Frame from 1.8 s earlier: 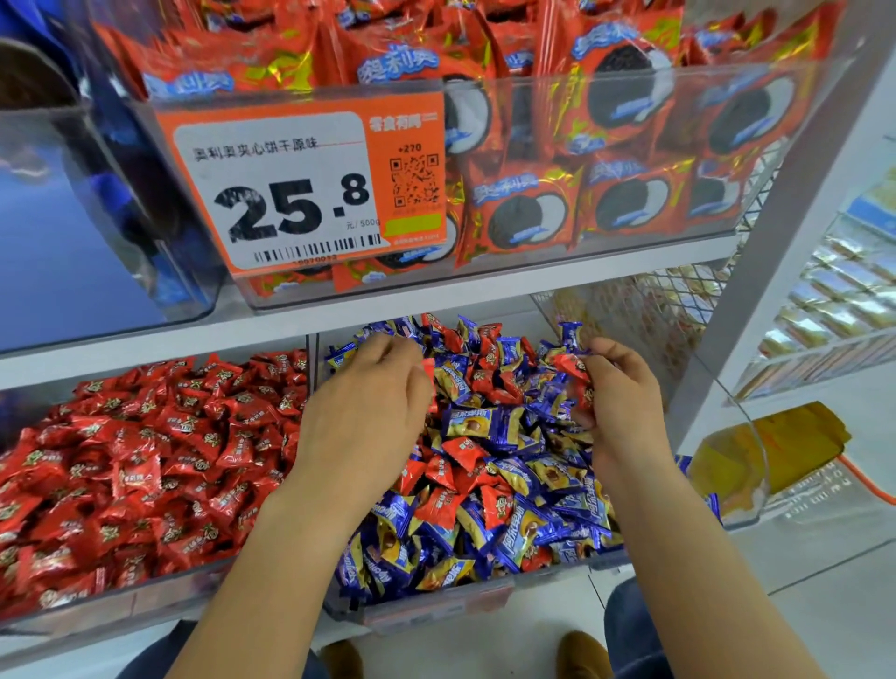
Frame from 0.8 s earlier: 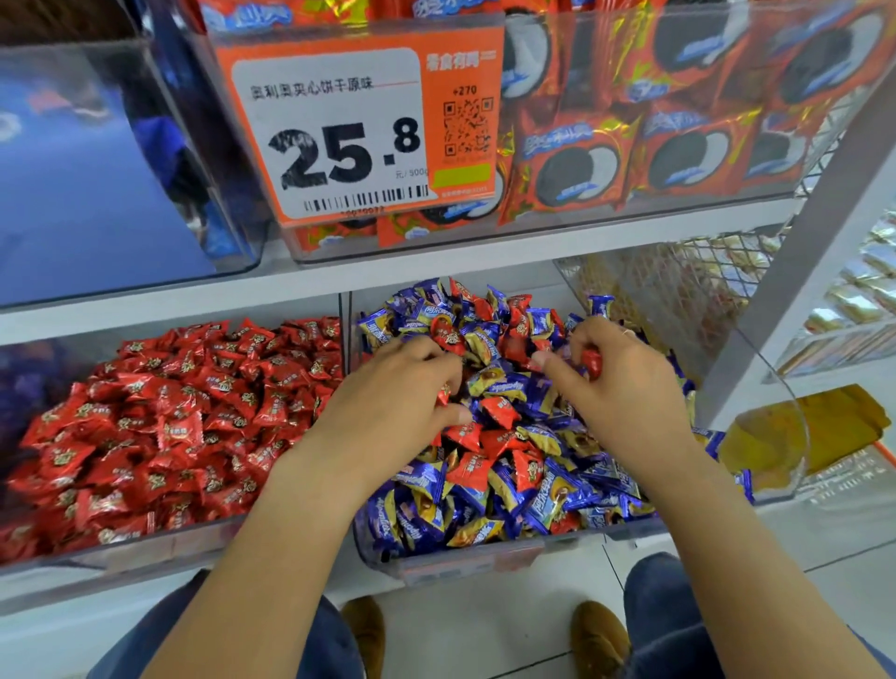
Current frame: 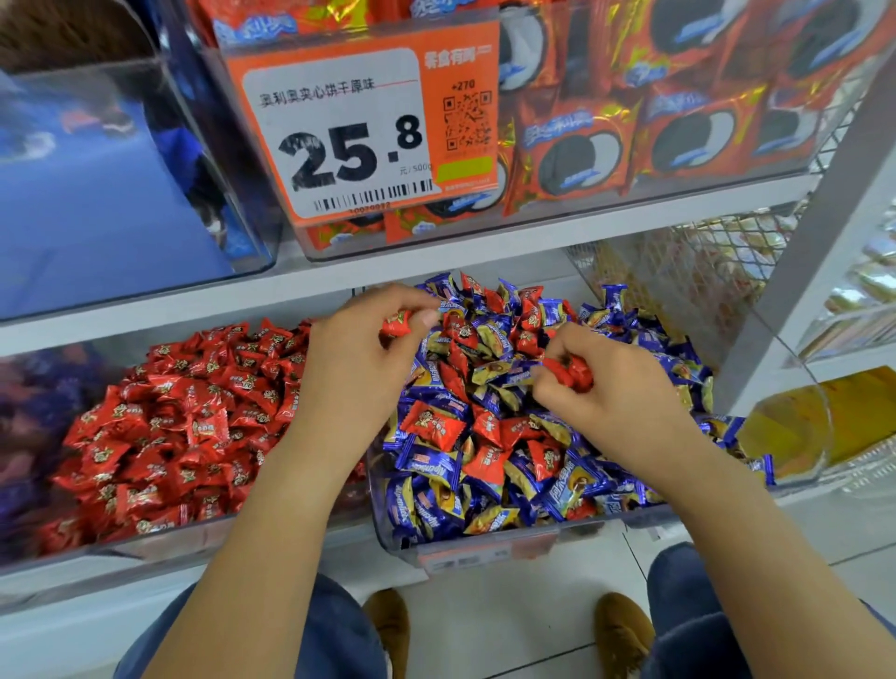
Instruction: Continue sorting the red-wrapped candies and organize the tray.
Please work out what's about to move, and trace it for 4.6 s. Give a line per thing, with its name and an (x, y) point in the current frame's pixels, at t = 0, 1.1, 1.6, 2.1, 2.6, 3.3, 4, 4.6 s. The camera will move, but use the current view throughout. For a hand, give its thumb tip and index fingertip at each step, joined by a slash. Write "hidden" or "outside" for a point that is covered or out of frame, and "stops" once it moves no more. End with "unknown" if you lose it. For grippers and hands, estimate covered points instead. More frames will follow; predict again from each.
handful of red candies: (396, 326) (488, 449) (482, 412) (326, 370) hidden hidden hidden hidden
handful of red candies: (568, 371) (558, 438) (543, 434) (510, 405) hidden hidden hidden hidden
handful of red candies: hidden hidden hidden hidden hidden hidden (532, 347) (584, 332)
left hand: (436, 309)/(445, 304) (534, 478)/(510, 407) (502, 406)/(501, 389) (338, 350)/(336, 372) (86, 354)/(127, 360) (426, 356)/(448, 340) (460, 354)/(476, 333) (482, 354)/(484, 348)
right hand: (527, 371)/(550, 383) (534, 447)/(503, 396) (518, 429)/(501, 404) (486, 384)/(463, 371) (215, 357)/(248, 327) (591, 361)/(564, 355) (524, 358)/(504, 305) (579, 337)/(560, 325)

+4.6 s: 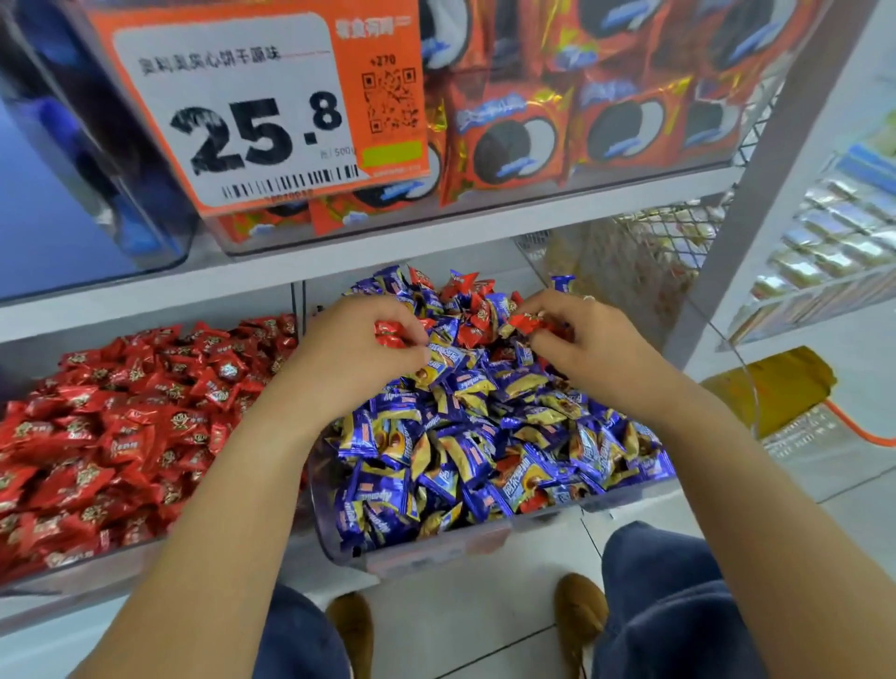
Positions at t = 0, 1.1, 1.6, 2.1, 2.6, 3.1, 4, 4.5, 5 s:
handful of red candies: (391, 333) (531, 485) (436, 364) (383, 323) (418, 335) (411, 329) (404, 337) (335, 347) (90, 394)
handful of red candies: (532, 323) (601, 328) (602, 341) (602, 352) (598, 350) (614, 359) (470, 333) (531, 320) (226, 381)
left hand: (429, 350)/(431, 344) (530, 479)/(556, 458) (459, 385)/(453, 353) (400, 329)/(378, 306) (400, 342)/(432, 312) (432, 332)/(420, 325) (435, 335)/(401, 338) (387, 340)/(340, 360) (121, 374)/(110, 371)
right hand: (527, 328)/(508, 317) (591, 321)/(572, 299) (647, 321)/(634, 323) (573, 351)/(572, 331) (586, 348)/(584, 355) (597, 368)/(610, 371) (479, 335)/(463, 297) (525, 316)/(505, 288) (204, 387)/(166, 363)

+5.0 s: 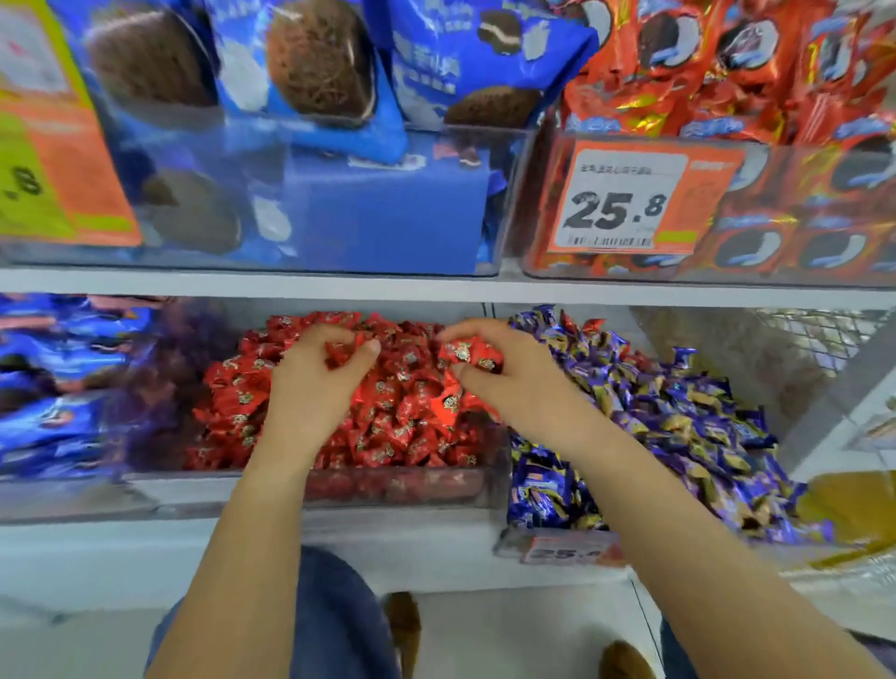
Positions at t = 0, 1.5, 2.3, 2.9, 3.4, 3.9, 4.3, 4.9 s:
handful of red candies: hidden (546, 358) hidden hidden hidden (637, 401) hidden hidden
handful of red candies: hidden hidden (689, 383) (756, 383) (719, 397) (688, 410) (701, 392) (615, 421)
left hand: (375, 341)/(360, 336) (552, 360)/(554, 355) (583, 328)/(608, 301) (613, 377)/(670, 393) (616, 381)/(636, 385) (659, 411)/(641, 393) (610, 350)/(603, 352) (607, 387)/(603, 389)
right hand: (452, 364)/(433, 340) (618, 404)/(605, 405) (688, 383)/(673, 363) (754, 386)/(742, 365) (774, 385)/(763, 407) (692, 407)/(677, 391) (684, 381)/(678, 380) (607, 413)/(614, 421)

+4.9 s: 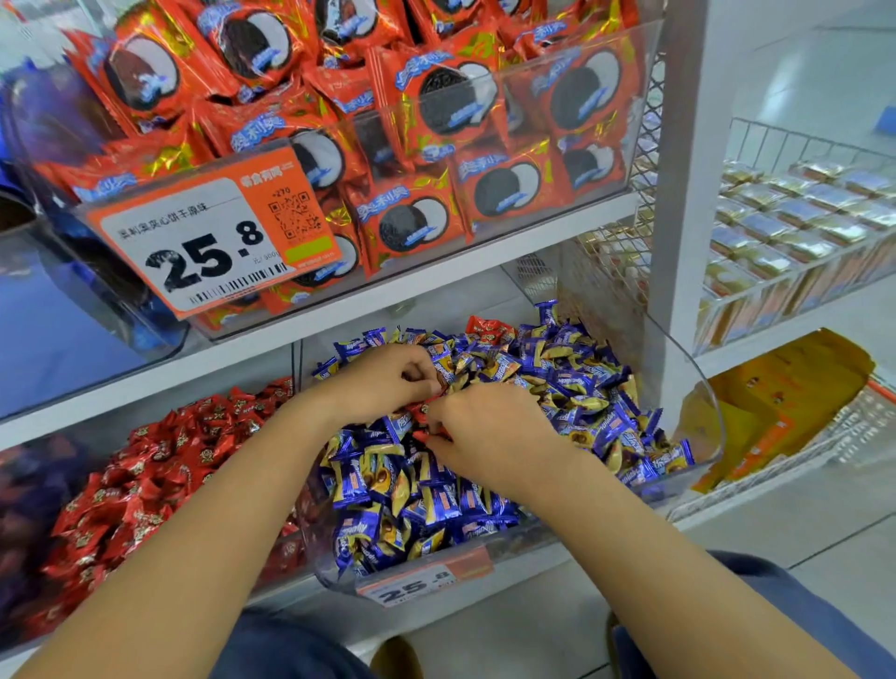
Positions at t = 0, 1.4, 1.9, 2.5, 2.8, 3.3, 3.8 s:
handful of red candies: hidden (506, 333) (460, 302) (227, 497) (108, 491) hidden hidden
handful of red candies: (431, 426) (597, 329) (571, 338) (369, 448) (184, 474) hidden hidden
left hand: (440, 385)/(437, 388) (495, 342)/(519, 324) (479, 319)/(474, 306) (241, 427)/(255, 439) (24, 458)/(96, 427) (206, 446)/(225, 420) (417, 360)/(433, 342)
right hand: (414, 423)/(437, 424) (566, 328)/(589, 336) (542, 337)/(574, 345) (336, 454)/(351, 482) (109, 453)/(132, 446) (426, 421)/(406, 423) (463, 420)/(444, 385)

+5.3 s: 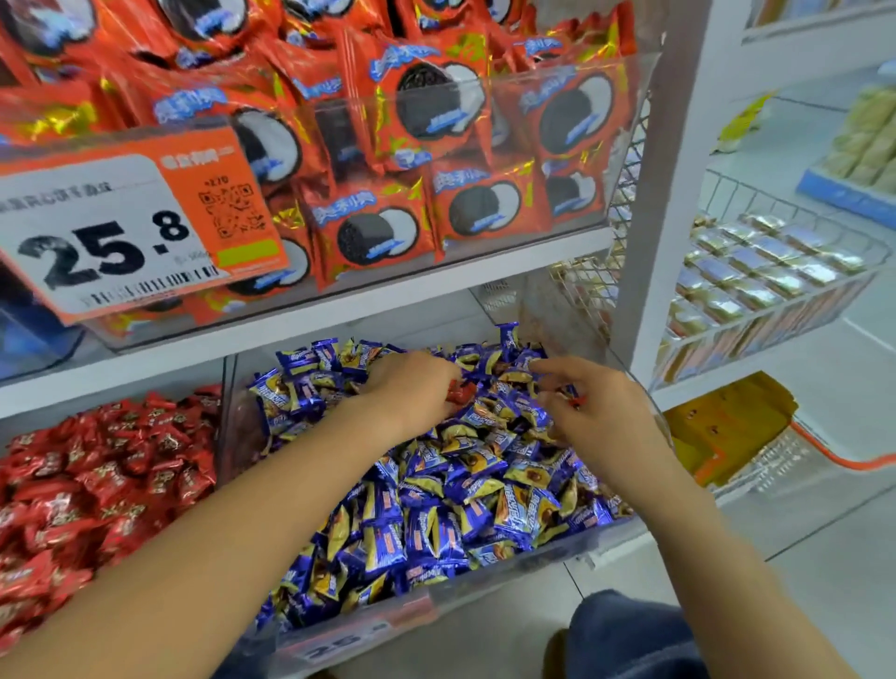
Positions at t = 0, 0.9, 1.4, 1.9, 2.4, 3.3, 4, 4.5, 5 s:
handful of red candies: (461, 392) (480, 410) (413, 384) (378, 374) (365, 391) (360, 403) (388, 421) (384, 417) (317, 402)
handful of red candies: (568, 396) (521, 405) (500, 410) (483, 368) (473, 388) (479, 389) (529, 379) (498, 384) (455, 392)
left hand: (457, 398)/(455, 389) (470, 409)/(474, 404) (415, 380)/(415, 366) (375, 365)/(369, 347) (366, 383)/(360, 368) (365, 392)/(377, 351) (403, 415)/(406, 387) (396, 402)/(403, 382) (318, 367)/(330, 364)
right hand: (545, 388)/(525, 361) (511, 429)/(520, 402) (506, 402)/(503, 395) (468, 370)/(470, 359) (462, 398)/(458, 397) (467, 371)/(485, 379) (510, 358)/(508, 366) (513, 363)/(509, 361) (433, 367)/(443, 388)

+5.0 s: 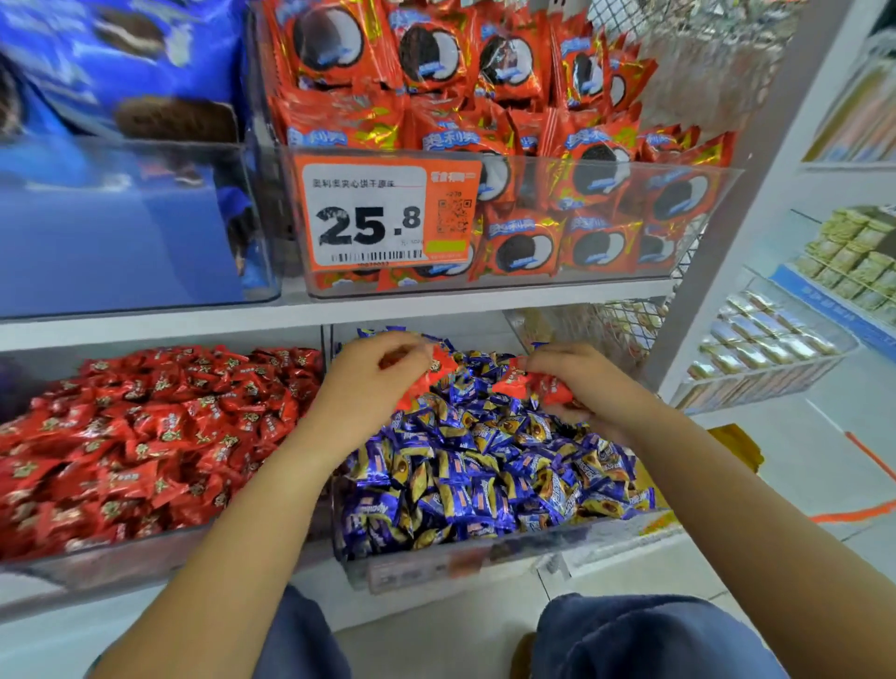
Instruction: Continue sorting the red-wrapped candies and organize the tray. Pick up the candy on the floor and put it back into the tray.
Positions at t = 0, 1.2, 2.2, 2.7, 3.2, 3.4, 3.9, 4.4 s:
blue and gold wrapped candy: hidden hidden outside outside outside outside (431, 672) hidden
left hand: (430, 344)/(441, 344) (269, 436)/(219, 375) (296, 634)/(302, 674) outside outside outside (435, 651)/(422, 652) (459, 448)/(441, 418)
right hand: (516, 363)/(525, 380) (313, 434)/(303, 400) outside outside outside outside outside (602, 501)/(576, 486)

